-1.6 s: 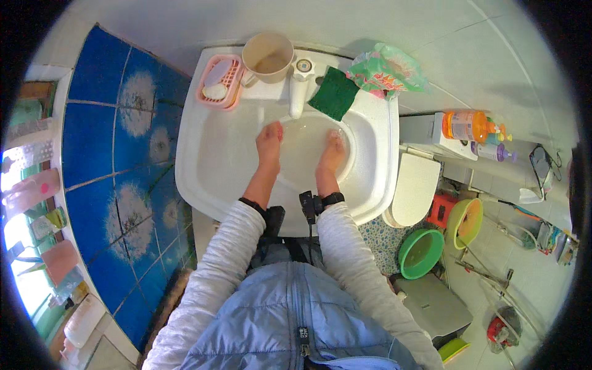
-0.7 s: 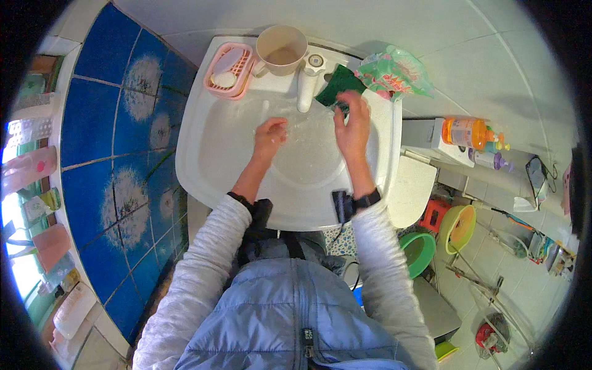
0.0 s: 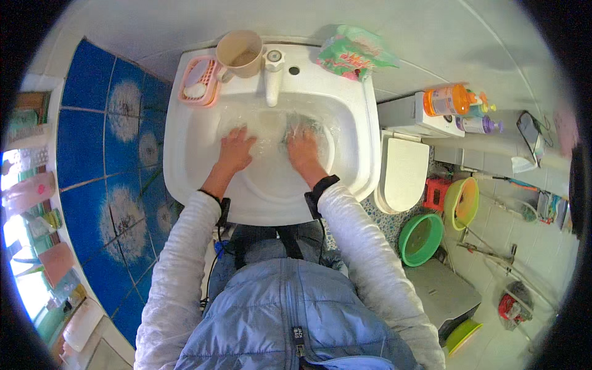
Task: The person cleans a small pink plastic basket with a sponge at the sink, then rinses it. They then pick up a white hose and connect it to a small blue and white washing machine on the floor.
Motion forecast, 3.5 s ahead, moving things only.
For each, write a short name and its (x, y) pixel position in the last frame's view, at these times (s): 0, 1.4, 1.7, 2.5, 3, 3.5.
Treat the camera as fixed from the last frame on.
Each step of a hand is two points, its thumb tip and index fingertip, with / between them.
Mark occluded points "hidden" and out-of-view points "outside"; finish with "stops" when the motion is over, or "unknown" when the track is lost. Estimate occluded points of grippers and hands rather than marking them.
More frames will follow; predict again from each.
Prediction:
green scouring pad: (302, 128) (253, 129) (269, 152) stops
long white corrugated hose: (329, 148) (225, 167) (263, 154) (341, 236) (364, 212) (385, 118)
left hand: (248, 155)/(256, 136) (195, 205)/(186, 187) (237, 197)/(216, 189) (362, 208)/(376, 205) (373, 210)/(390, 203) (376, 130)/(414, 125)
right hand: (290, 148)/(288, 136) (250, 152)/(249, 133) (300, 135)/(296, 131) (377, 238)/(384, 222) (325, 312)/(328, 310) (283, 325)/(287, 322)

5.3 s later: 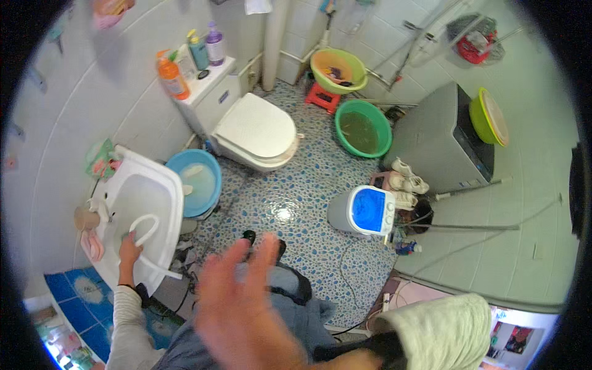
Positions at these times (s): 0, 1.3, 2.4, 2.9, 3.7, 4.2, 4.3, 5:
green scouring pad: (134, 241) (134, 241) (146, 261) (144, 236) (109, 191) (119, 176) stops
long white corrugated hose: (153, 222) (244, 198) (397, 224) (395, 236) (392, 246) (396, 248) (393, 249) (387, 249)
left hand: (139, 247)/(132, 229) (208, 202)/(200, 194) (151, 252)/(140, 243) (137, 221)/(143, 227) (119, 195)/(105, 200) (125, 180)/(116, 175) (126, 184)/(120, 180) (153, 235)/(144, 226)
right hand: (247, 299)/(247, 269) (304, 210)/(290, 192) (398, 238)/(407, 235) (399, 251)/(406, 250) (400, 262)/(406, 263) (402, 265)/(408, 263) (401, 267)/(406, 266) (395, 266)/(401, 264)

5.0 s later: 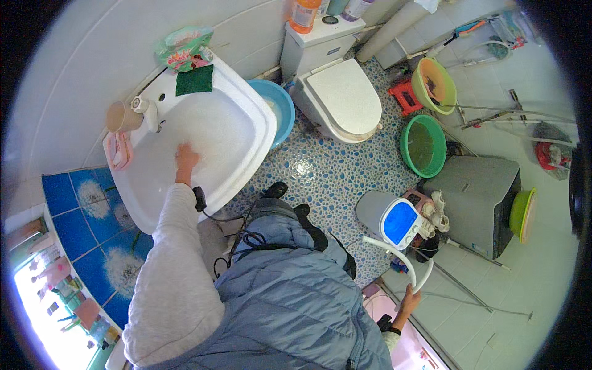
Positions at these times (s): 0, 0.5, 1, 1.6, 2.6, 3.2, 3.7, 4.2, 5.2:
long white corrugated hose: (410, 268) (405, 271) (386, 298) (414, 288) (415, 268) (422, 272) (429, 287) (419, 275) (404, 195)
left hand: (196, 153)/(189, 139) (204, 99)/(207, 88) (281, 78)/(286, 64) (434, 267)/(435, 257) (454, 187)/(450, 184) (459, 213)/(459, 208) (454, 264)/(460, 260) (435, 266)/(438, 262) (412, 172)/(409, 164)
right hand: (409, 285)/(412, 285) (401, 290)/(400, 291) (380, 310)/(377, 311) (400, 294)/(403, 291) (389, 329)/(389, 327) (420, 309)/(418, 304) (444, 270)/(441, 266) (419, 272)/(421, 269) (331, 319)/(329, 316)

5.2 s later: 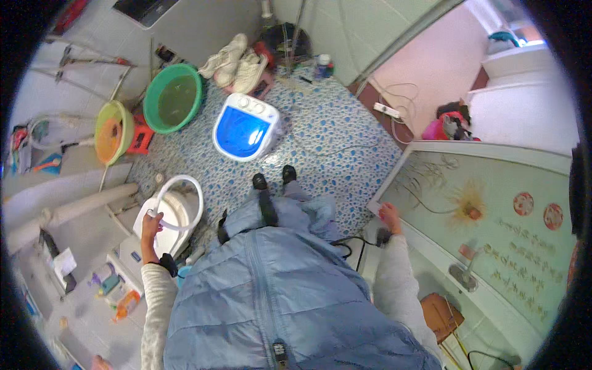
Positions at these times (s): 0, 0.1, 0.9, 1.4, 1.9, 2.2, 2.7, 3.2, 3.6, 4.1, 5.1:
long white corrugated hose: (192, 185) (177, 191) (195, 222) (195, 226) (196, 226) (197, 225) (198, 225) (198, 225) (198, 225) (198, 225) (193, 184)
left hand: (161, 213)/(159, 215) (157, 227)/(155, 229) (178, 240)/(175, 241) (179, 242)/(176, 243) (180, 241)/(177, 243) (180, 241)/(177, 243) (181, 241)/(178, 243) (182, 241)/(178, 243) (183, 242)/(179, 243) (183, 243)/(179, 245) (181, 199)/(177, 190)
right hand: (382, 202)/(380, 202) (392, 217)/(391, 218) (358, 219)/(357, 220) (360, 213)/(357, 213) (357, 211)/(355, 211) (355, 211)/(353, 210) (355, 208)/(353, 208) (355, 208)/(352, 208) (355, 208)/(353, 209) (354, 208)/(352, 208) (338, 171)/(340, 169)

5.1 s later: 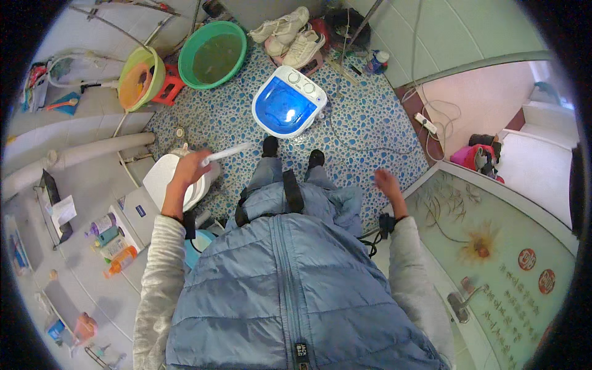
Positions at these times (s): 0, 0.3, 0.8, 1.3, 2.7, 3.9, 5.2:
long white corrugated hose: (227, 153) (305, 133) (272, 172) (276, 196) (265, 197) (281, 198) (265, 189)
short white drain hose: hidden hidden hidden (322, 116) (322, 116) (335, 118) (341, 125)
left hand: (211, 166)/(208, 155) (289, 140)/(292, 130) (306, 137)/(305, 139) (291, 117)/(288, 109) (307, 96)/(302, 94) (333, 123)/(337, 121) (320, 82)/(316, 77)
right hand: (375, 174)/(376, 172) (315, 148)/(327, 111) (282, 158)/(313, 138) (310, 193)/(303, 194) (287, 187)/(291, 194) (289, 188)/(292, 195) (282, 186)/(286, 193)

